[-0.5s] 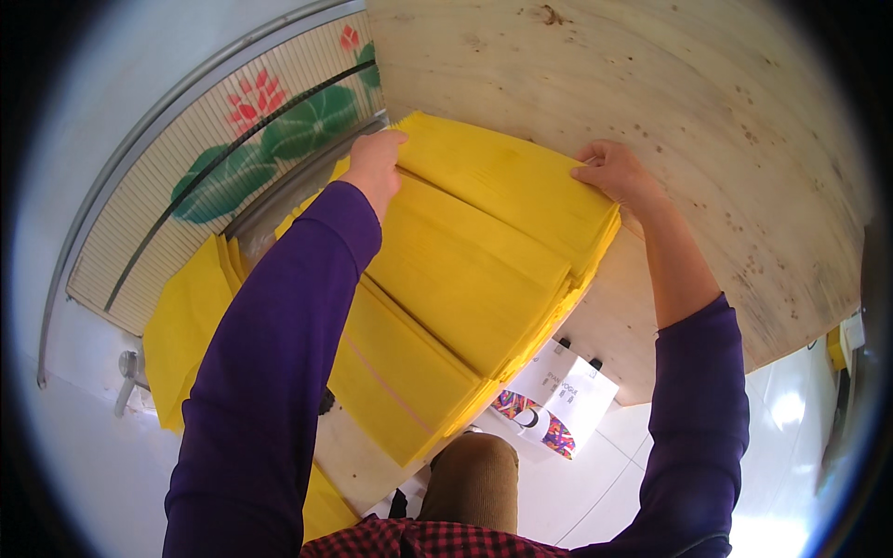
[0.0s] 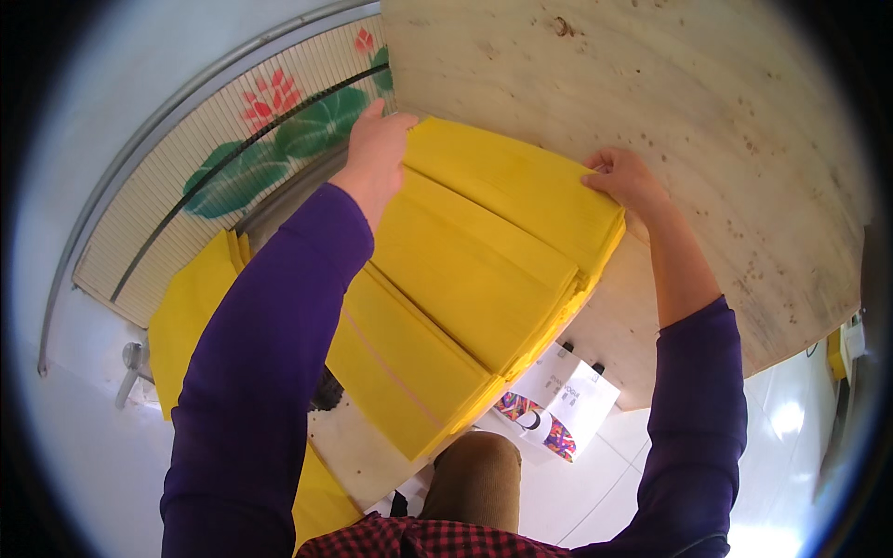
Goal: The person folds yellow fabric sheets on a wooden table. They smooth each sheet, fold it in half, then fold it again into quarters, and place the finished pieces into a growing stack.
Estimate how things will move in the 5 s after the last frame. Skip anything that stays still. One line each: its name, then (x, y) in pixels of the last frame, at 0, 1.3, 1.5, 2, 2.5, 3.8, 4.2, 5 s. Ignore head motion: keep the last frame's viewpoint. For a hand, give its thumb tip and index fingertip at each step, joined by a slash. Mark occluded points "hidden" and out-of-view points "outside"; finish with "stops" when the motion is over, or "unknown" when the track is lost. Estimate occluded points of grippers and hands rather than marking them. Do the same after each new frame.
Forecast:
dark gray knitted cloth: (326, 391) (308, 370) (320, 350) (308, 373) stops
flat yellow fabric sheet: (321, 502) (321, 502) (321, 502) (321, 502) (252, 517) (269, 491) (271, 488) (277, 480)
folded yellow fabric piece: (511, 183) (469, 185) stops
left hand: (415, 116)/(383, 103) (246, 522)/(224, 502) (255, 539)/(236, 522) (255, 548)/(239, 534) (251, 543)/(250, 539) (236, 517)/(234, 512) (233, 515)/(231, 509) (237, 535)/(232, 528)
right hand: (584, 179)/(587, 172) (334, 397)/(329, 379) (330, 367)/(337, 362) (344, 374)/(347, 367) (330, 489)/(329, 485) (313, 458)/(311, 449) (317, 472)/(316, 463) (326, 466)/(323, 453)

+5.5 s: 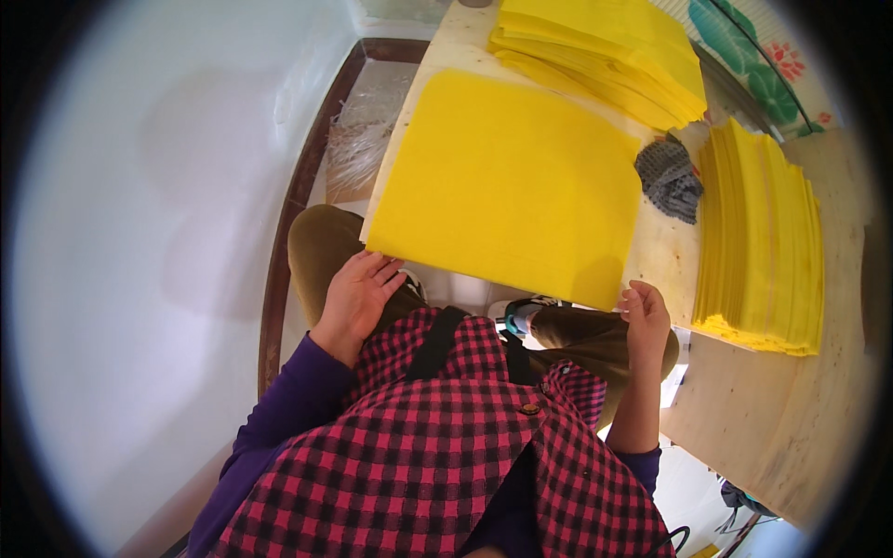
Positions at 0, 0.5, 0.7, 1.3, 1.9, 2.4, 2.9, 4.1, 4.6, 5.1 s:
left hand: (375, 254)/(381, 246) (365, 264)/(362, 251) (360, 252)/(353, 234) (384, 226)/(385, 202) (454, 217)/(452, 178) (454, 220)/(451, 181) unknown
right hand: (631, 292)/(630, 285) (634, 298)/(630, 290) (629, 277)/(626, 266) (616, 240)/(613, 228) (649, 187)/(654, 171) (662, 189)/(670, 175) (625, 154)/(634, 153) (618, 179)/(633, 160) (625, 191)/(638, 176) (638, 205)/(639, 189)

